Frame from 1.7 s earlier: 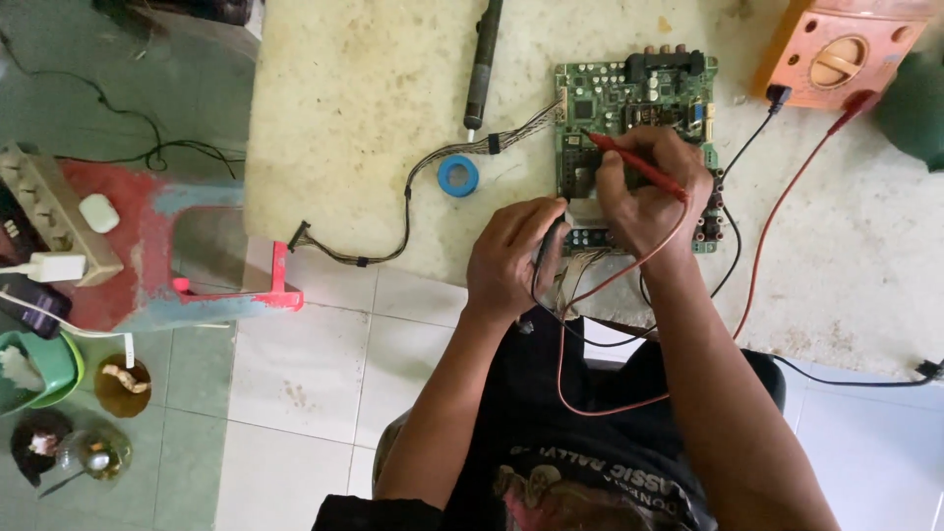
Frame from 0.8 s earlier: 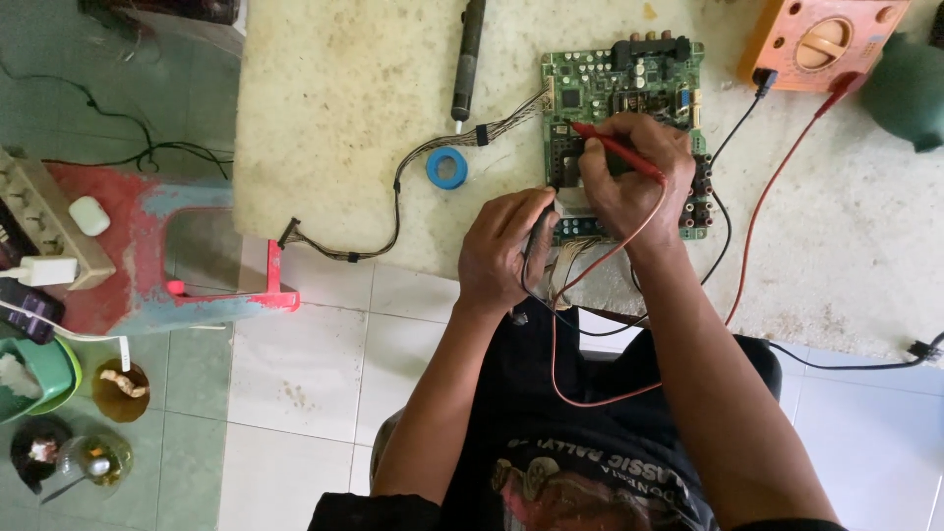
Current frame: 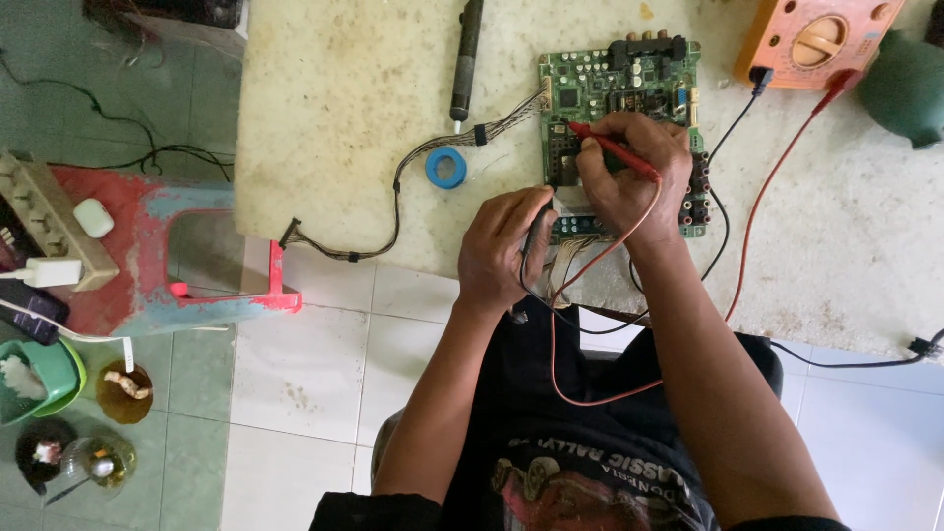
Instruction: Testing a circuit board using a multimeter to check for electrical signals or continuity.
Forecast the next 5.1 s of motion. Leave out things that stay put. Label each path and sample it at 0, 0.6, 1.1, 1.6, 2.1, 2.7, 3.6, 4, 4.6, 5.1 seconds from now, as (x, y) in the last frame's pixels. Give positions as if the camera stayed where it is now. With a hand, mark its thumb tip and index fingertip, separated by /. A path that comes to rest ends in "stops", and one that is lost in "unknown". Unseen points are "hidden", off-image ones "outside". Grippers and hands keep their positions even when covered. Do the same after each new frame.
red multimeter probe: (615, 149) (616, 151) (617, 151) (618, 151) (618, 151) (633, 143) (645, 143) (613, 141) stops
right hand: (587, 147)/(592, 134) (588, 147)/(592, 134) (587, 146)/(591, 135) (589, 147)/(592, 136) (590, 147)/(592, 136) (613, 131)/(611, 120) (628, 132)/(634, 127) (587, 136)/(587, 125) stops

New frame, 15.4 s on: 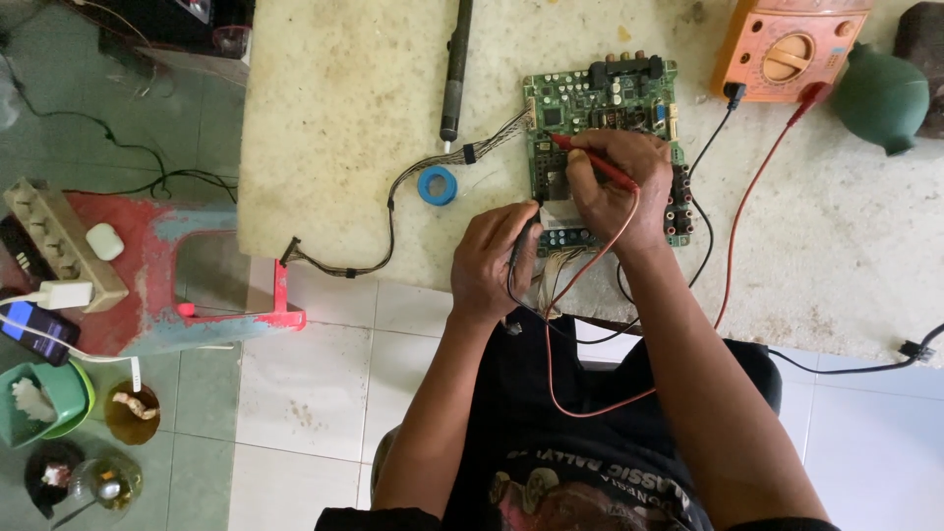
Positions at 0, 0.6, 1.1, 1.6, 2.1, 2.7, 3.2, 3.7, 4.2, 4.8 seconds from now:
red multimeter probe: (594, 159) (596, 160) (596, 161) (596, 162) (597, 161) (597, 161) (597, 162) (598, 161) (618, 145) (602, 128)
right hand: (570, 155)/(570, 146) (572, 156)/(570, 146) (571, 155)/(568, 146) (573, 157)/(570, 146) (573, 155)/(572, 143) (572, 156)/(571, 146) (574, 155)/(572, 147) (574, 155)/(572, 146) (603, 139)/(603, 129) (590, 121)/(582, 111)

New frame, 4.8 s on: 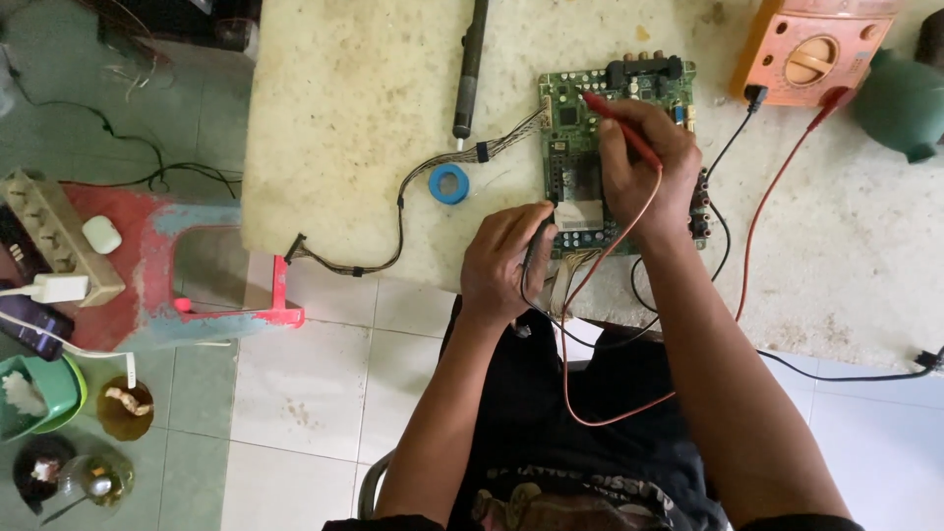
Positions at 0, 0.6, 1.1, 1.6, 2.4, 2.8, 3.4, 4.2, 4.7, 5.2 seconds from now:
red multimeter probe: (622, 128) (616, 126) (616, 127) (619, 132) (617, 134) (724, 106) (719, 115) (713, 117) stops
right hand: (611, 121)/(603, 111) (604, 121)/(593, 112) (604, 124)/(595, 112) (607, 125)/(596, 114) (605, 128)/(596, 120) (707, 105)/(725, 97) (702, 109)/(711, 99) (700, 108)/(679, 99) stops

